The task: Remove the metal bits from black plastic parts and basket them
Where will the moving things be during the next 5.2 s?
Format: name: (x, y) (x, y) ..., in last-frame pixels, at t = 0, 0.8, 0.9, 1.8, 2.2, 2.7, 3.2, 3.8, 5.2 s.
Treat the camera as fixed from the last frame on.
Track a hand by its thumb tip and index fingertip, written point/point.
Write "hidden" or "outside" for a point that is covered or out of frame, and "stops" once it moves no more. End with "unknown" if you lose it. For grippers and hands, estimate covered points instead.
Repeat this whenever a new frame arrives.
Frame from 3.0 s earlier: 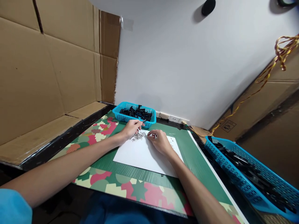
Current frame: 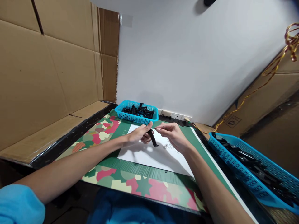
long black plastic part: (153, 138) (151, 137) (151, 138) (150, 136) (148, 129) (154, 129) (155, 136) (156, 138) (153, 139)
left hand: (154, 121)/(144, 135) (148, 117)/(150, 135) (149, 117)/(149, 135) (146, 116)/(151, 134) (146, 116)/(146, 130) (156, 132)/(155, 126) (155, 138)/(153, 136) (153, 140)/(153, 139) (152, 140)/(151, 143)
right hand: (158, 130)/(156, 130) (152, 130)/(151, 128) (152, 130)/(151, 128) (151, 130)/(145, 126) (150, 132)/(151, 133) (158, 130)/(159, 133) (164, 128)/(162, 131) (161, 128)/(162, 130) (153, 127)/(158, 130)

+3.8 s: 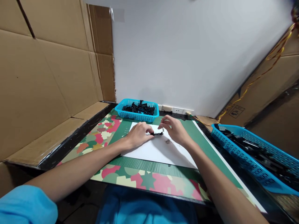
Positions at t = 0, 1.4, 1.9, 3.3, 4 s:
right hand: (162, 124)/(162, 125) (154, 123)/(159, 126) (153, 122)/(158, 126) (162, 116)/(165, 119) (157, 123)/(157, 124)

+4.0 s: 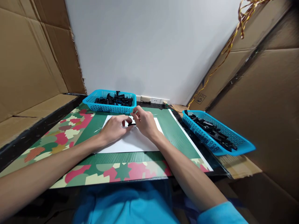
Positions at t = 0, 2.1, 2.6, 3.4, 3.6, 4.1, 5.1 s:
long black plastic part: (131, 124) hidden hidden (113, 110) (117, 109) (122, 113) (125, 111)
right hand: (133, 114)/(133, 115) (133, 211)/(130, 206) (132, 215)/(134, 207) (141, 112)/(144, 120) (135, 119)/(137, 120) (137, 121)/(138, 122) (135, 123)/(134, 123)

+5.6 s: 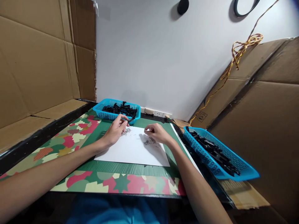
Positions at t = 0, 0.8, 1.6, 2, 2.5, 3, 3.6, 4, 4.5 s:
long black plastic part: (129, 120) (132, 124) (139, 136) (141, 140) (137, 138) (136, 141) (135, 140) (136, 135) (137, 123)
left hand: (128, 121)/(128, 120) (131, 126)/(131, 125) (138, 131)/(142, 132) (140, 133)/(141, 138) (138, 131)/(138, 137) (137, 129)/(137, 137) (137, 129)/(133, 136) (136, 130)/(135, 134) (137, 130)/(136, 120)
right hand: (146, 132)/(145, 133) (147, 141)/(145, 142) (140, 128)/(140, 130) (141, 131)/(141, 131) (142, 130)/(141, 132) (142, 131)/(140, 132) (140, 130)/(139, 130) (138, 128)/(139, 131) (143, 124)/(144, 126)

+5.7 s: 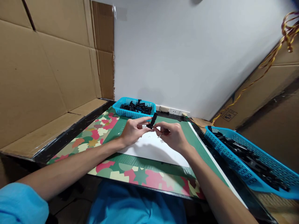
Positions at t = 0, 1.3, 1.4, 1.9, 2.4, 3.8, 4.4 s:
long black plastic part: (152, 121) (153, 122) (154, 122) (154, 128) (151, 130) (150, 135) (150, 136)
left hand: (153, 129)/(151, 118) (154, 129)/(154, 119) (154, 129)/(154, 120) (155, 130)/(156, 127) (152, 131)/(153, 129) (151, 138)/(152, 138) (151, 138)/(153, 137)
right hand: (158, 129)/(154, 130) (157, 127)/(152, 129) (156, 127)/(153, 129) (157, 128)/(154, 132) (156, 128)/(155, 128) (153, 127)/(154, 131) (153, 126)/(154, 132)

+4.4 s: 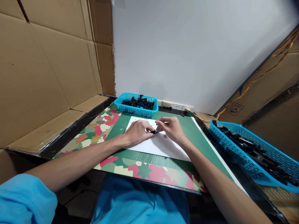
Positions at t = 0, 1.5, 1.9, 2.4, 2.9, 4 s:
right hand: (156, 121)/(157, 127) (162, 116)/(163, 124) (158, 128)/(161, 133) (159, 131)/(161, 135) (158, 132)/(160, 136) (159, 129)/(161, 135)

